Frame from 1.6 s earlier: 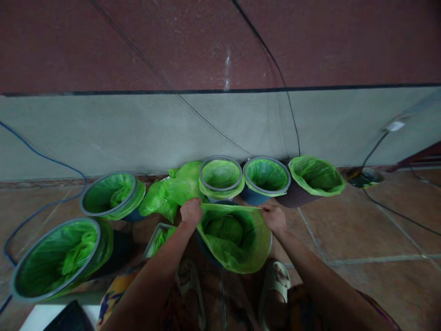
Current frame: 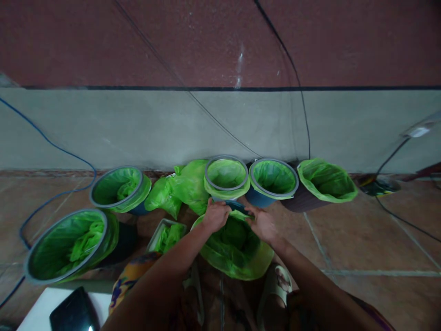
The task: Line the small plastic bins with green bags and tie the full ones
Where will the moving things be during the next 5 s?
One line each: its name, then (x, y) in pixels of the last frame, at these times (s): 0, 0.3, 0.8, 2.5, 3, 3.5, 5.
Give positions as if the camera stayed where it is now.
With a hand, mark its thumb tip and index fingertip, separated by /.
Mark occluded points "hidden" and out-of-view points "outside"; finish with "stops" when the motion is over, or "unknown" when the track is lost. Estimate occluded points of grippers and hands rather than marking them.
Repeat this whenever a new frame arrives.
filled green bag with white drawstring: (234, 245) (235, 249) (234, 249) (247, 240) (246, 240) (246, 240) (233, 239)
left hand: (229, 213)/(230, 216) (234, 219)/(234, 222) (220, 211)/(222, 212) (235, 230)/(237, 230) (236, 236)/(236, 236) (234, 233)/(236, 234) (255, 211)/(258, 192)
right hand: (249, 219)/(244, 210) (244, 217)/(241, 221) (232, 232)/(228, 225) unknown

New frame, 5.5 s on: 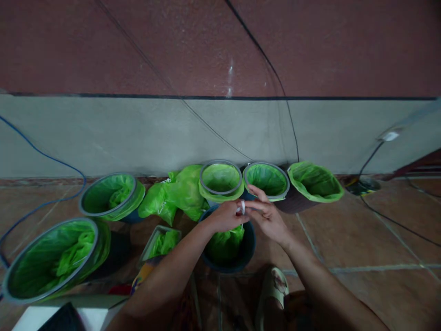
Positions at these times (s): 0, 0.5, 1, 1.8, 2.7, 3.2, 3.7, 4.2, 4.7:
left hand: (249, 219)/(250, 213) (244, 208)/(245, 219) (240, 206)/(242, 212) (240, 216)/(246, 215) unknown
right hand: (246, 210)/(239, 207) (246, 211)/(244, 212) (244, 214)/(243, 217) (236, 214)/(233, 212) (257, 214)/(257, 219) (243, 208)/(243, 214) (241, 208)/(245, 219) (251, 202)/(251, 202) (243, 206)/(241, 200)

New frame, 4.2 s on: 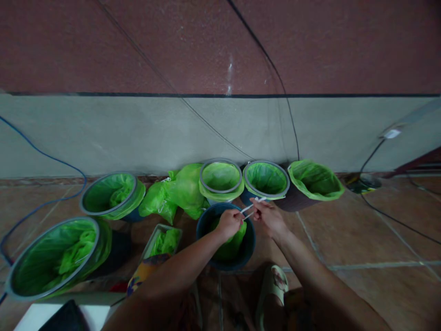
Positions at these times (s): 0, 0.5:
left hand: (242, 216)/(245, 222) (245, 226)/(247, 231)
right hand: (251, 201)/(251, 201) (243, 205)/(241, 199)

